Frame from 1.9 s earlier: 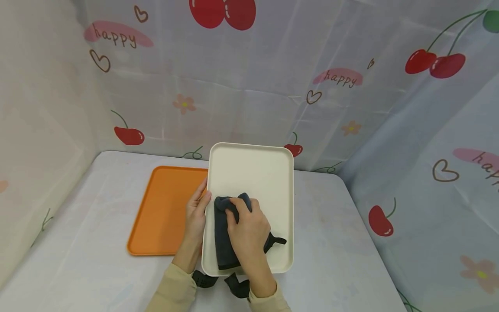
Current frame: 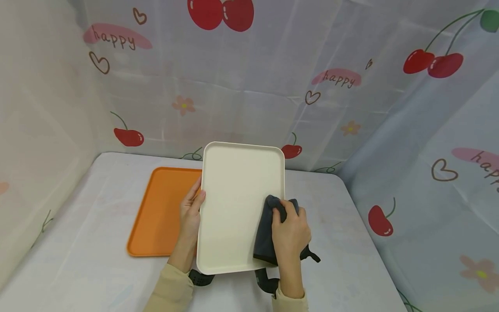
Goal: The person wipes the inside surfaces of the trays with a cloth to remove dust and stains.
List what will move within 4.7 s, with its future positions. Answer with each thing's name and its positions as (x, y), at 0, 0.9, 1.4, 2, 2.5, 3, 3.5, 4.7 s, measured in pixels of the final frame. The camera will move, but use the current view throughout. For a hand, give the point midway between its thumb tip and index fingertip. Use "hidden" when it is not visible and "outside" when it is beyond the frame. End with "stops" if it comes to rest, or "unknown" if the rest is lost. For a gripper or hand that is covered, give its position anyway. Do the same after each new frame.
dark gray cloth: (278, 231) (256, 233) (230, 239) (229, 239) (230, 239) (244, 238) (266, 235) (277, 238)
right hand: (281, 204) (251, 207) (222, 213) (219, 214) (222, 213) (237, 210) (264, 208) (278, 211)

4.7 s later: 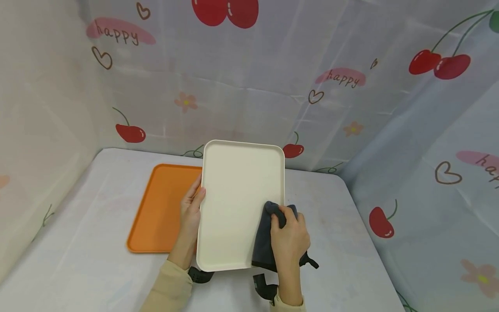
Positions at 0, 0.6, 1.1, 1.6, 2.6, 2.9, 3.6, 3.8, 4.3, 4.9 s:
dark gray cloth: (278, 237) (262, 238) (242, 241) (229, 245) (239, 243) (257, 242) (281, 244) (279, 244) (277, 245) (259, 247)
right hand: (279, 210) (259, 212) (234, 214) (219, 218) (233, 216) (252, 214) (281, 217) (281, 216) (280, 218) (257, 220)

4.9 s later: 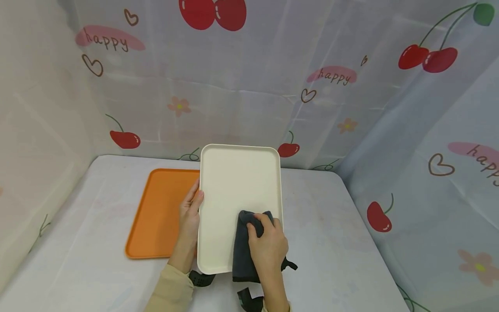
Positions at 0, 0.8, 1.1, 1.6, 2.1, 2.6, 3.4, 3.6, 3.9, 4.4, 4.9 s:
dark gray cloth: (257, 247) (225, 256) (226, 256) (235, 255) (262, 253) (280, 252) (273, 251) (269, 251) (259, 253) (235, 260) (224, 264)
right hand: (253, 220) (216, 228) (217, 229) (227, 227) (257, 224) (279, 224) (270, 224) (265, 225) (254, 226) (226, 233) (212, 240)

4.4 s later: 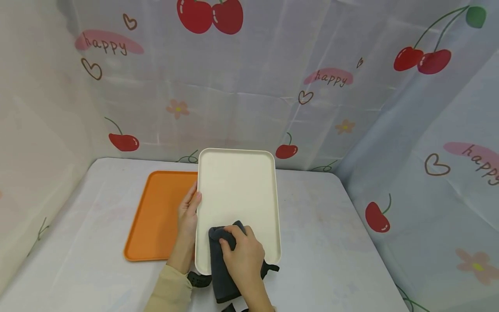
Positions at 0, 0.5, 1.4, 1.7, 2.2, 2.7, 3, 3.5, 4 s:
dark gray cloth: (233, 261) (222, 265) (248, 261) (266, 258) (277, 258) (275, 258) (274, 259) (260, 263) (236, 269)
right hand: (224, 234) (211, 241) (240, 234) (260, 232) (274, 231) (272, 231) (271, 232) (253, 237) (226, 243)

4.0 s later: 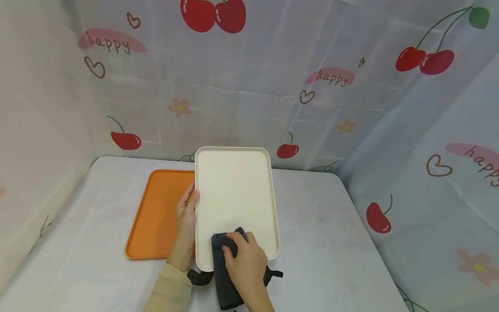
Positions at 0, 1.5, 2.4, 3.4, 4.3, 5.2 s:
cream rectangular tray: (235, 205) (238, 206) (232, 205) (235, 211) (249, 208) (248, 211)
dark gray cloth: (236, 268) (231, 274) (280, 265) (287, 256) (286, 257) (280, 260)
left hand: (198, 184) (200, 184) (196, 183) (205, 187) (223, 187) (221, 188)
right hand: (227, 242) (221, 251) (272, 241) (287, 231) (288, 231) (280, 234)

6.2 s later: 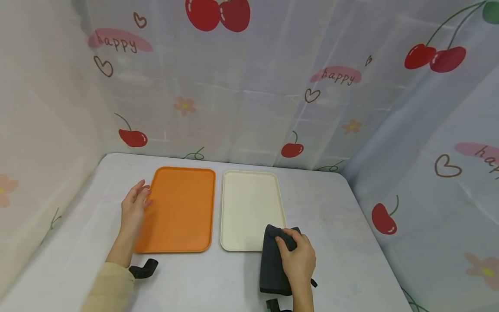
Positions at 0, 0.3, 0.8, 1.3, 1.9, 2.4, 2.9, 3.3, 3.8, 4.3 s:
orange rectangular tray: (176, 209) (176, 209) (176, 209) (176, 209) (176, 209) (176, 211) (177, 213) (176, 212) (179, 204) (198, 196)
dark gray cloth: (282, 260) (283, 260) (282, 261) (280, 262) (279, 262) (278, 262) (279, 262) (278, 262) (279, 261) (282, 243)
left hand: (147, 184) (136, 188) (138, 194) (145, 201) (146, 203) (149, 198) (149, 192) (147, 191) (148, 183) (165, 172)
right hand: (283, 234) (283, 234) (281, 235) (279, 236) (277, 237) (277, 237) (277, 237) (277, 237) (277, 236) (283, 217)

